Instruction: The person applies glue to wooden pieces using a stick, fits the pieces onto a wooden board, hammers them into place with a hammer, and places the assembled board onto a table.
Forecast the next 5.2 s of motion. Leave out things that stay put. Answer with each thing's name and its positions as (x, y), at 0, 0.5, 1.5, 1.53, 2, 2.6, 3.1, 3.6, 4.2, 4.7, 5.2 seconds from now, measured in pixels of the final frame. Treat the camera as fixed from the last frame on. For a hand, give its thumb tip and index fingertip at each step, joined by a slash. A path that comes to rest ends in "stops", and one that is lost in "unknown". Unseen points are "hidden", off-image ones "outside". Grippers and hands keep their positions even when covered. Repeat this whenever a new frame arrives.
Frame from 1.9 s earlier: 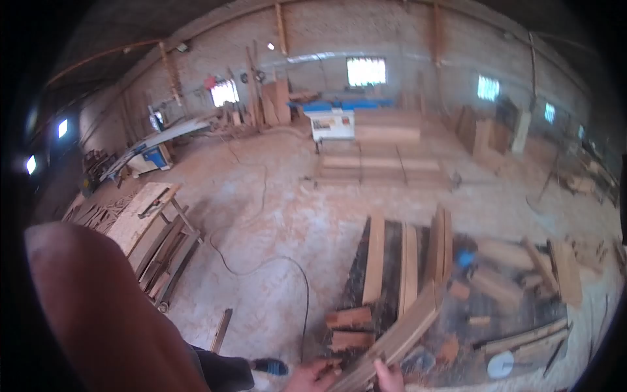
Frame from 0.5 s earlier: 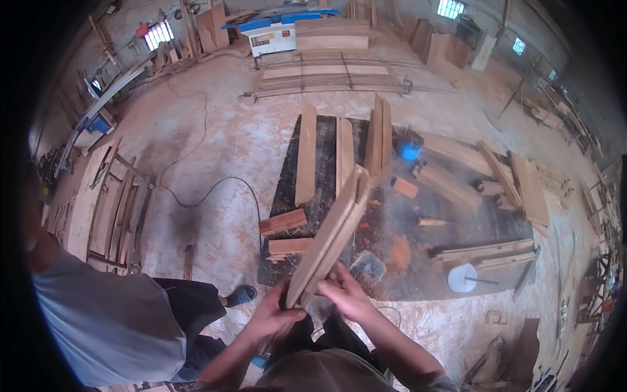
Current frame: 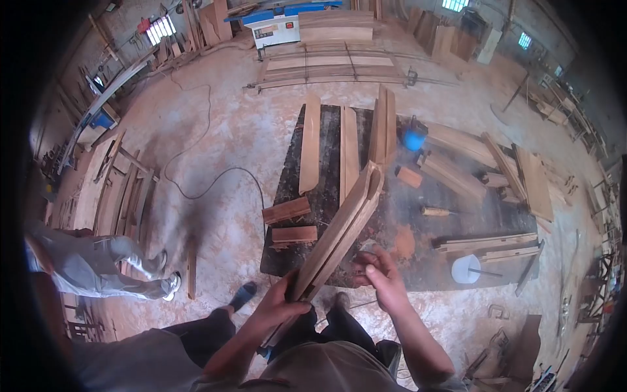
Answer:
grooved wooden piece with mitred end: (325, 257) (319, 257) (327, 246) (327, 246) (322, 255) (311, 249) (312, 236) (307, 242) (307, 241) (308, 235) (303, 239)
left hand: (310, 308)/(303, 270) (306, 306)/(300, 270) (300, 289)/(301, 253) (300, 289)/(302, 254) (290, 294)/(298, 261) (269, 276)/(275, 235) (273, 270)/(279, 231) (277, 275)/(285, 238) (279, 280)/(285, 244) (275, 275)/(275, 235) (293, 256)/(296, 226)

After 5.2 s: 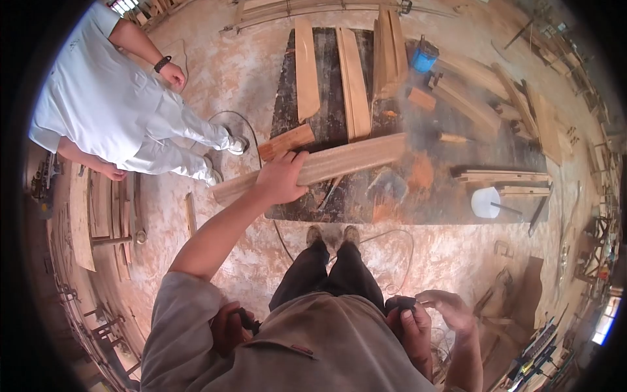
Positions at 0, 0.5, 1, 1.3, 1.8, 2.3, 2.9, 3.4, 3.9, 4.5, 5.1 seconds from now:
left hand: (304, 188)/(304, 152) (239, 279)/(247, 269) (248, 337)/(252, 326) (238, 333)/(242, 328) (225, 307)/(229, 309) (224, 294)/(232, 294) (218, 301)/(234, 289) (270, 268)/(271, 264) (272, 279)/(275, 275) (237, 290)/(247, 286) (222, 314)/(223, 313)
right hand: (437, 301)/(428, 290) (399, 318)/(384, 300) (385, 318)/(375, 306) (384, 312)/(377, 301) (384, 295)/(377, 290) (381, 285)/(378, 283) (378, 283)/(375, 285) (383, 258)/(375, 272) (412, 306)/(407, 313) (375, 328)/(371, 333) (347, 332)/(342, 336)

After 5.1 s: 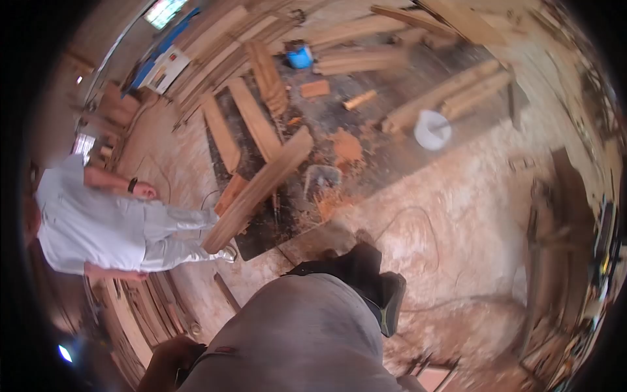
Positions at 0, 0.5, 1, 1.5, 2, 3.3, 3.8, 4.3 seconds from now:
left hand: (217, 343)/(222, 343) (199, 319)/(200, 321) (191, 295)/(195, 301) (246, 289)/(249, 289) (265, 289)/(271, 277) (294, 310)/(298, 275) (267, 350)/(273, 337) (243, 285)/(234, 274)
right hand: (377, 333)/(373, 339) (341, 355)/(337, 359) (416, 370)/(408, 367) (353, 292)/(351, 300) (307, 291)/(312, 273) (304, 305)/(296, 295) (362, 295)/(354, 288) (394, 186)/(394, 194)

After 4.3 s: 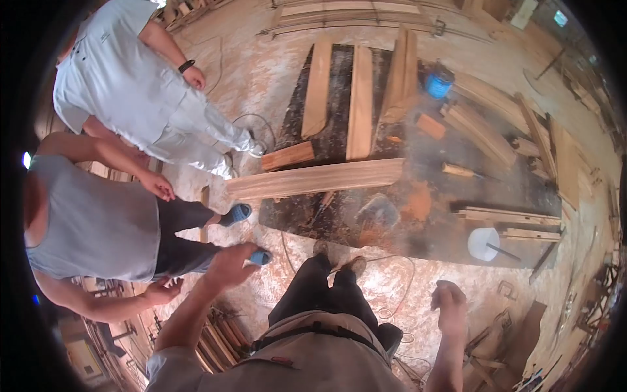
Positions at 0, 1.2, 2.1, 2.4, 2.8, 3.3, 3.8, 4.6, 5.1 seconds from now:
grooved wooden piece with mitred end: (315, 178) (373, 234) (402, 261) (409, 260) (428, 258) (430, 269) (425, 265) (426, 268) (423, 276)
thin dark glue stick: (504, 252) (503, 250) (497, 253) (503, 257) (538, 259) (538, 254) (529, 266) (528, 255) (530, 256)
left hand: (260, 269)/(255, 251) (361, 283)/(344, 250) (393, 308)/(376, 276) (396, 306)/(384, 274) (410, 303)/(403, 271) (413, 307)/(410, 275) (409, 302)/(404, 270) (406, 312)/(399, 277) (401, 320)/(398, 285)
right hand: (443, 284)/(436, 286) (515, 259)/(512, 259) (508, 255)/(504, 256) (519, 259)/(514, 259) (555, 264)/(549, 264) (552, 255)/(545, 255) (541, 270)/(536, 269) (547, 256)/(538, 259) (550, 256)/(542, 261)

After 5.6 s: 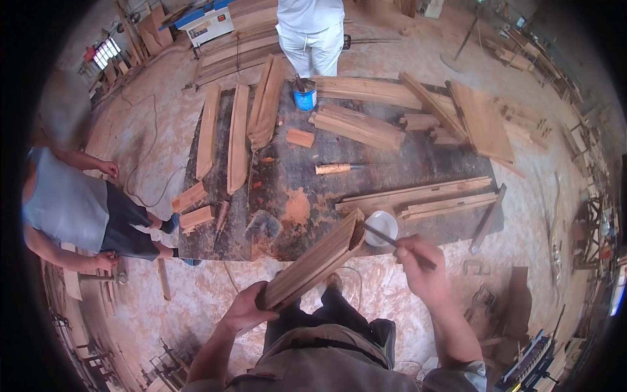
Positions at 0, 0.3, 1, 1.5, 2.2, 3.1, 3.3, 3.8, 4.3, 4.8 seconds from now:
thin dark glue stick: (397, 245) (387, 241) (378, 242) (378, 255) (384, 250) (390, 239) (390, 233) (383, 259) (383, 258) (389, 261)
right hand: (399, 251)/(399, 249) (391, 254)/(392, 250) (378, 253)/(379, 245) (372, 261)/(372, 251) (376, 255)/(377, 246) (392, 251)/(392, 240) (389, 245)/(390, 235) (381, 268)/(380, 258) (384, 267)/(388, 260) (389, 269)/(389, 264)

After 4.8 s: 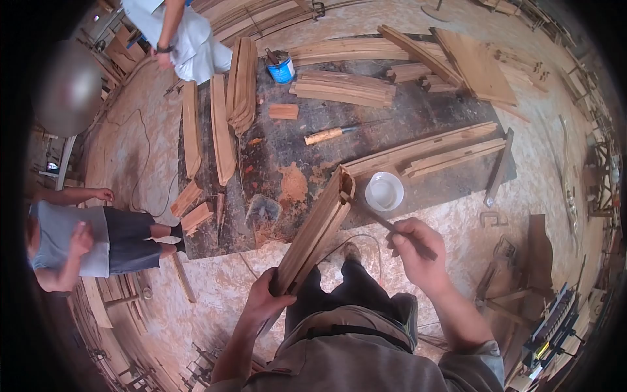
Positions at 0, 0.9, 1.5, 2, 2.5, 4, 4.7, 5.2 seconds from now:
grooved wooden piece with mitred end: (306, 247) (311, 258) (307, 256) (312, 253) (308, 259) (308, 255) (301, 264) (297, 270)
thin dark glue stick: (394, 230) (413, 186) (417, 193) (409, 210) (413, 199) (394, 219) (407, 193) (401, 198)
left hand: (294, 299)/(282, 271) (285, 313)/(287, 284) (286, 309)/(290, 282) (290, 307)/(294, 281) (287, 314)/(292, 286) (286, 307)/(295, 284) (273, 315)/(291, 301) (264, 319)/(287, 306)
right hand: (395, 240)/(394, 234) (434, 182)/(423, 186) (436, 189)/(428, 192) (428, 207)/(420, 211) (439, 193)/(427, 200) (398, 224)/(397, 223) (437, 180)/(425, 192) (430, 181)/(418, 191)

